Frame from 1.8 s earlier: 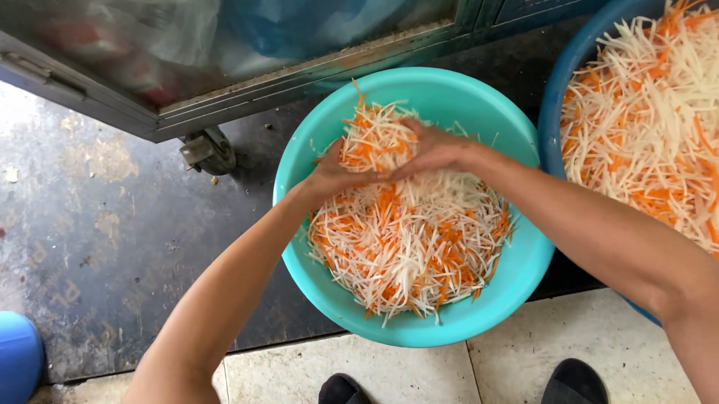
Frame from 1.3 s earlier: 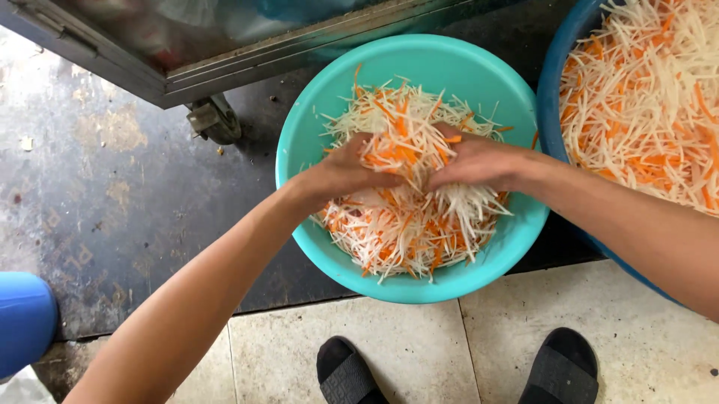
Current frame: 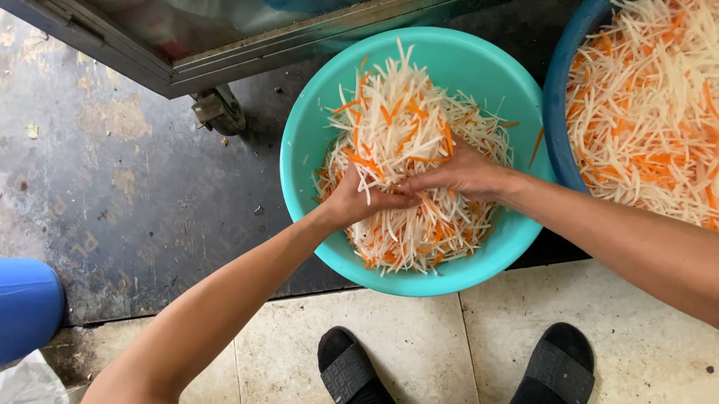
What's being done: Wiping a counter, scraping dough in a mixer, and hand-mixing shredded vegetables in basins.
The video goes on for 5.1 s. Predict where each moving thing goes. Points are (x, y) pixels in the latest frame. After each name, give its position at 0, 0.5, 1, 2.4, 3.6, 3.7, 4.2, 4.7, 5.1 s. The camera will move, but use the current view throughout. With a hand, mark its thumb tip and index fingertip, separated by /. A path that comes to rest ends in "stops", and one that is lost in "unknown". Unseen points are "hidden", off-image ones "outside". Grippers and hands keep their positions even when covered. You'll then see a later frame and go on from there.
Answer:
bunch of shredded carrot and radish: (399, 132) (418, 89) (428, 79) outside hidden hidden hidden hidden hidden
left hand: (407, 204)/(407, 160) (427, 178)/(425, 114) (436, 174)/(441, 102) outside (662, 159)/(676, 119) (643, 176)/(660, 137) (632, 67)/(621, 63) (364, 144)/(333, 141) (385, 167)/(373, 142)
right hand: (408, 190)/(415, 129) (429, 158)/(411, 88) (439, 146)/(418, 81) outside (717, 173)/(716, 124) outside/(715, 164) outside (414, 130)/(459, 89) (393, 163)/(429, 118)

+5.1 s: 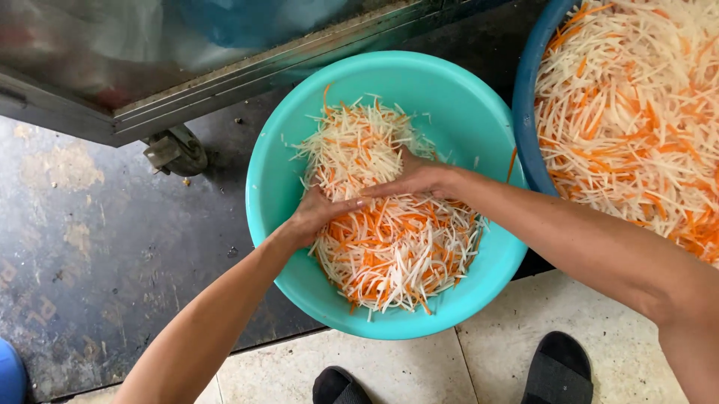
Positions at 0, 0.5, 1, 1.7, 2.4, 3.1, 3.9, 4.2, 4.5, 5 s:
bunch of shredded carrot and radish: (357, 157) (362, 165) (380, 164) (390, 208) outside outside hidden hidden hidden hidden
left hand: (363, 203)/(347, 173) (378, 222)/(363, 179) (389, 230)/(342, 132) (408, 243)/(397, 183) outside outside outside outside outside (310, 158)/(303, 145)
right hand: (371, 198)/(401, 141) (371, 213)/(372, 154) (392, 211)/(377, 136) (409, 169)/(393, 162) outside outside outside outside outside (384, 172)/(362, 141)

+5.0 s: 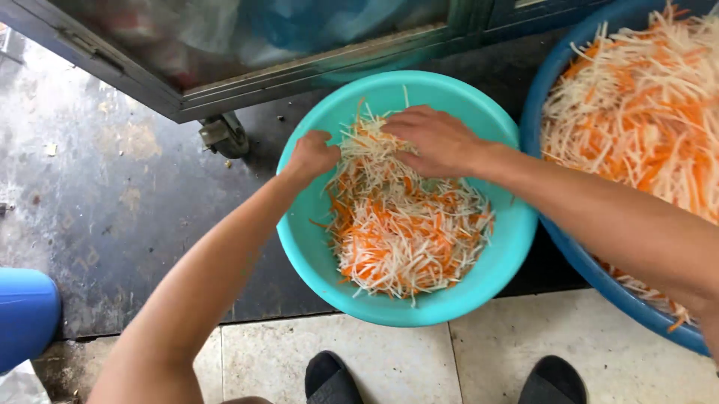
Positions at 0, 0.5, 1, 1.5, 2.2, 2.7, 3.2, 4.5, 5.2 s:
bunch of shredded carrot and radish: hidden (402, 225) (404, 218) (392, 207) (392, 200) (387, 166) (392, 168) (593, 95) outside
left hand: (338, 147)/(334, 137) (366, 176)/(359, 161) (390, 243)/(341, 232) (381, 202)/(343, 180) (386, 184)/(381, 182) (382, 139)/(395, 129) (376, 111)/(402, 115) (655, 40)/(644, 38) outside
right hand: (400, 160)/(384, 131) (394, 167)/(399, 144) (410, 183)/(435, 152) (398, 211)/(436, 184) (392, 203)/(394, 183) (397, 160)/(386, 148) (402, 135)/(384, 126) (637, 90)/(594, 65) outside

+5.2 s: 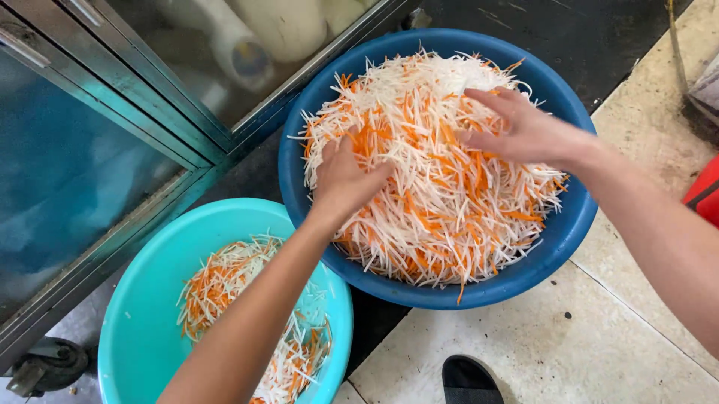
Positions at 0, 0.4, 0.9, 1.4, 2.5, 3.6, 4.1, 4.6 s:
bunch of shredded carrot and radish: (253, 309) (253, 309) (253, 309) (253, 309) (253, 309) (256, 343) (273, 349) (257, 353)
left hand: (392, 167)/(354, 121) (395, 149)/(395, 101) (337, 120)/(324, 97) (407, 178)/(397, 147) (235, 196)/(237, 180) (230, 319)/(228, 303) outside/(237, 337) (268, 377)/(236, 328)
right hand: (459, 147)/(462, 94) (416, 126)/(404, 88) (387, 93)/(375, 76) (471, 119)/(453, 100) (311, 190)/(302, 168) (219, 309)/(227, 278) (265, 360)/(284, 300) (245, 353)/(254, 339)

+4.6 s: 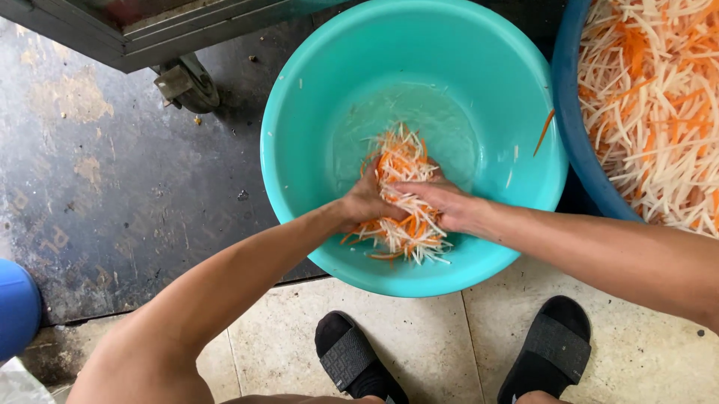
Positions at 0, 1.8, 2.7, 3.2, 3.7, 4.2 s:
bunch of shredded carrot and radish: (404, 193) (439, 113) (420, 94) outside outside hidden
left hand: (404, 219)/(379, 156) (458, 105)/(462, 99) (432, 120)/(396, 7) outside outside outside

